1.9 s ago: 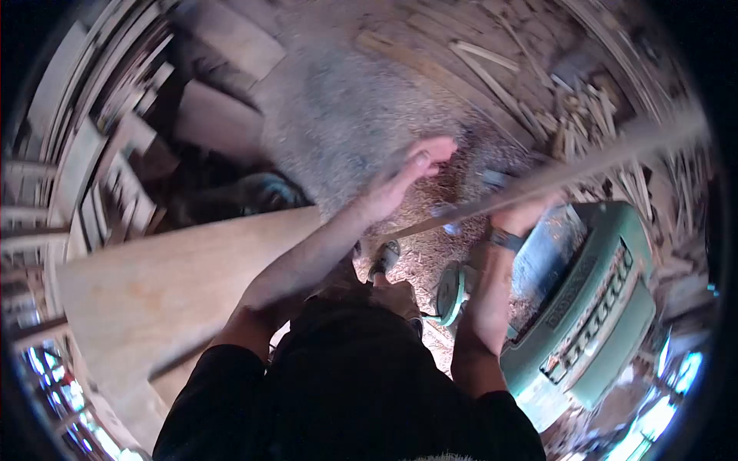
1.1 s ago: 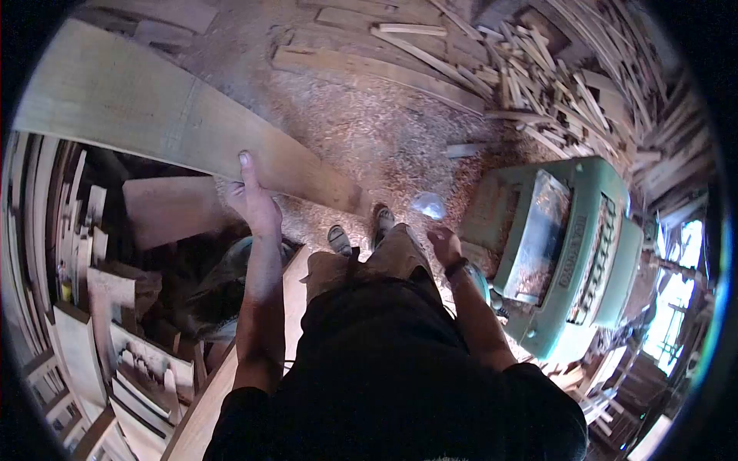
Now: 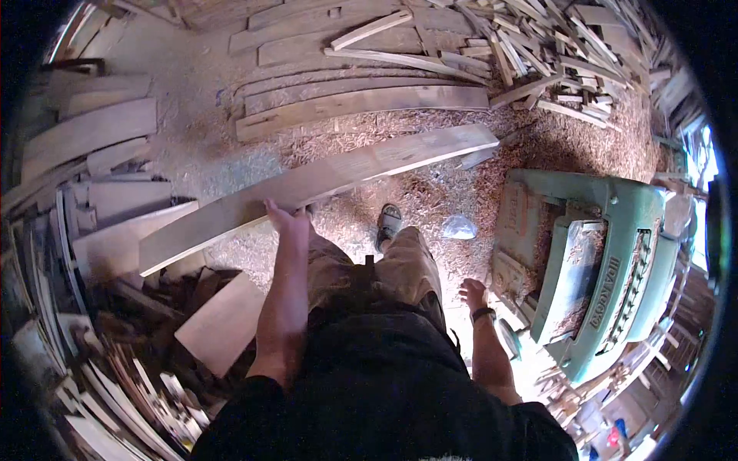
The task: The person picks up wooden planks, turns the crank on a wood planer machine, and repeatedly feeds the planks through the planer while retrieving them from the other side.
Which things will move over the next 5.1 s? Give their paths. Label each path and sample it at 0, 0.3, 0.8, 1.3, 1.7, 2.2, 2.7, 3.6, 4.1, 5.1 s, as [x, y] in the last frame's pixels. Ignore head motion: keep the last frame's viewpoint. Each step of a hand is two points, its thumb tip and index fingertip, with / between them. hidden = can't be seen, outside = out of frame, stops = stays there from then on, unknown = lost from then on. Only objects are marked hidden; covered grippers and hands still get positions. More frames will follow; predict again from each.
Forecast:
long smooth wooden plank: [317, 181] [312, 120] [323, 97] [315, 100] [369, 109] stops
rough yellowish wooden plank: [402, 420] [402, 420] [402, 420] [402, 420] [402, 420] [402, 420] [395, 424] [371, 264] [363, 243] [372, 279]
left hand: [263, 195]/[272, 186] [277, 129]/[286, 128] [287, 105]/[296, 101] [309, 109]/[313, 122] [299, 162]/[293, 166] [328, 204]/[323, 197] [382, 296]/[380, 288] [426, 339]/[406, 348] [408, 269]/[393, 267] [348, 248]/[350, 241]
right hand: [463, 276]/[462, 276] [406, 311]/[405, 308] [354, 322]/[353, 326] [343, 331]/[343, 335] [322, 344]/[323, 346] outside outside [377, 381]/[400, 377] [371, 338]/[368, 332] [403, 360]/[403, 349]

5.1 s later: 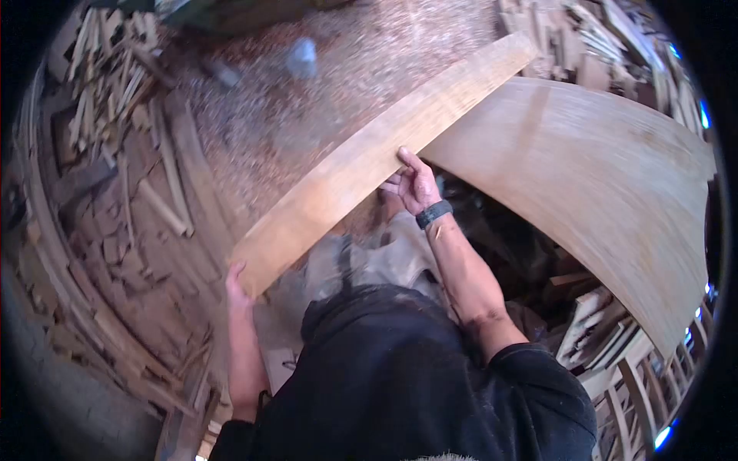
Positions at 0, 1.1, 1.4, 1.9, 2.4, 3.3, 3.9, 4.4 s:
rough yellowish wooden plank: [381, 144] [421, 92] [401, 86] [323, 90] [305, 103] [300, 81] [293, 67] [291, 51]
left hand: [240, 258]/[247, 247] [302, 303]/[282, 293] [314, 319]/[292, 320] [318, 325]/[312, 321] [311, 321]/[311, 311] [298, 305]/[302, 291] [291, 280]/[297, 264] [290, 259]/[298, 243]
right hand: [405, 146]/[394, 143] [399, 75]/[357, 79] [331, 97]/[293, 102] [286, 98]/[263, 117] [262, 131]/[263, 138] [250, 91]/[256, 98] [271, 176]/[276, 170] [270, 161]/[270, 156]

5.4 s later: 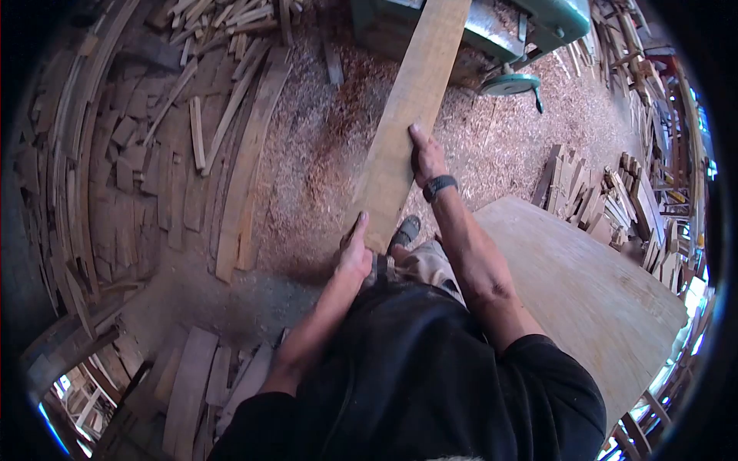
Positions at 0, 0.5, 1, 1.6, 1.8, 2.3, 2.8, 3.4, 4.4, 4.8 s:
rough yellowish wooden plank: [413, 98] [425, 79] [428, 64] [410, 54] [406, 44] [402, 34] [408, 35] [409, 46] [393, 30] [383, 26]
left hand: [361, 214]/[366, 212] [373, 196]/[376, 198] [380, 176]/[383, 178] [385, 152]/[383, 154] [388, 142]/[387, 144] [390, 124]/[389, 127] [397, 110]/[392, 114] [398, 84]/[403, 88] [442, 84]/[441, 94] [423, 69]/[418, 74]
right hand: [414, 124]/[406, 124] [421, 107]/[413, 109] [428, 104]/[422, 110] [497, 204]/[494, 207] [520, 221]/[517, 223] [521, 215]/[518, 218] [541, 182]/[538, 185] [548, 168]/[545, 173] [581, 174]/[579, 179] [590, 182]/[586, 184]

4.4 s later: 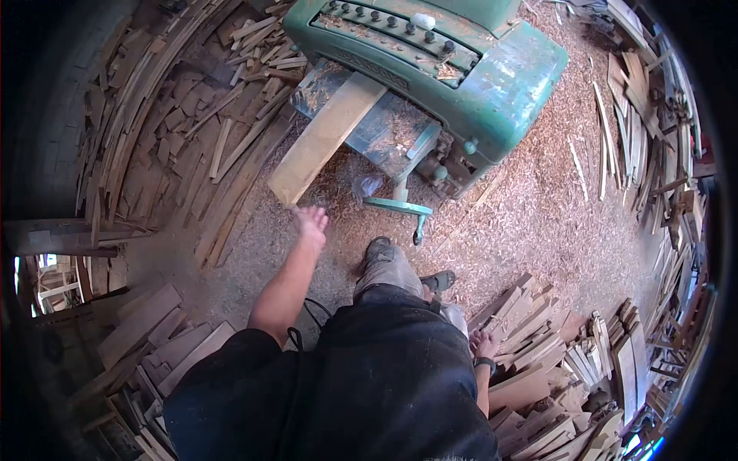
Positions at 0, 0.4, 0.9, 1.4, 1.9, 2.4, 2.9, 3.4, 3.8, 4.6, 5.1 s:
rough yellowish wooden plank: [334, 124] [331, 118] [327, 121] [333, 122] outside stops
left hand: [293, 200]/[313, 203] [292, 181]/[303, 181] [301, 168]/[305, 178] [309, 160]/[312, 170] [399, 61]/[395, 56] outside outside stops
right hand: [484, 324]/[482, 327] [502, 335]/[499, 335] [517, 309]/[514, 311] [560, 255]/[558, 258] [565, 215]/[563, 219] [570, 175]/[568, 179] [571, 112]/[569, 117] [530, 16]/[528, 21] [508, 4]/[504, 10] outside outside

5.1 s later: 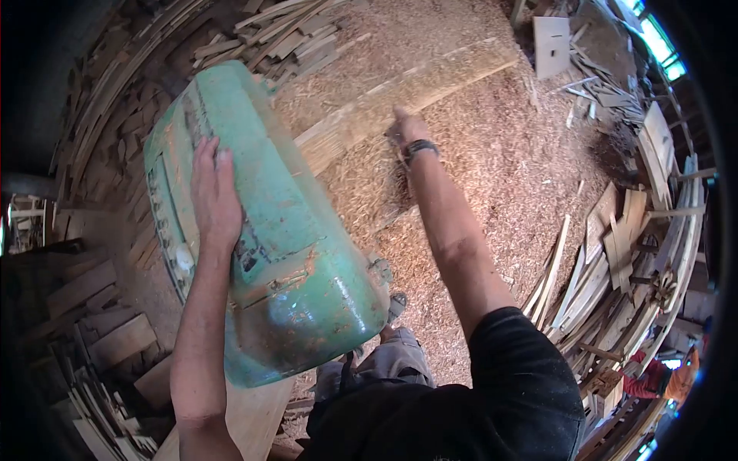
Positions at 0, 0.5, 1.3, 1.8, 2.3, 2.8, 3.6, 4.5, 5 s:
rough yellowish wooden plank: [381, 109] [360, 119] [384, 100] [381, 95] [388, 96] [409, 96] [453, 117] [575, 268] [576, 331]
right hand: [395, 103]/[394, 112] [386, 100]/[384, 105] [407, 86]/[406, 91] [415, 74]/[413, 78] [438, 68]/[432, 69] [466, 70]/[461, 70] [533, 98]/[528, 94] [638, 256]/[623, 249] [645, 313]/[626, 304]

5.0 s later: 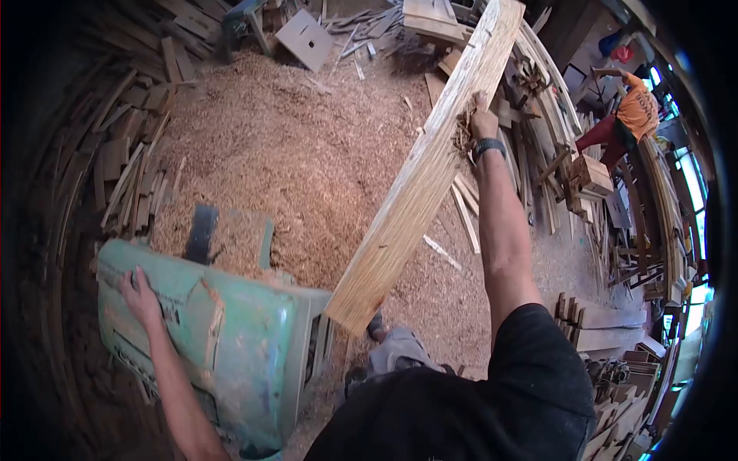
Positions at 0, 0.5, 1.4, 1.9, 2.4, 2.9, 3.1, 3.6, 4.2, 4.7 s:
rough yellowish wooden plank: [432, 161] [434, 234] [400, 312] [376, 346] [342, 415] outside outside outside [199, 452] [198, 443]
left hand: [137, 268]/[127, 269] [358, 370]/[335, 345] [366, 432]/[352, 429] [361, 455]/[348, 448] outside outside outside outside outside outside
right hand: [481, 89]/[473, 108] [493, 140]/[469, 137] [414, 224]/[387, 235] [367, 271]/[366, 284] [333, 382]/[324, 390] outside outside outside outside/[215, 452] [278, 447]/[285, 443]

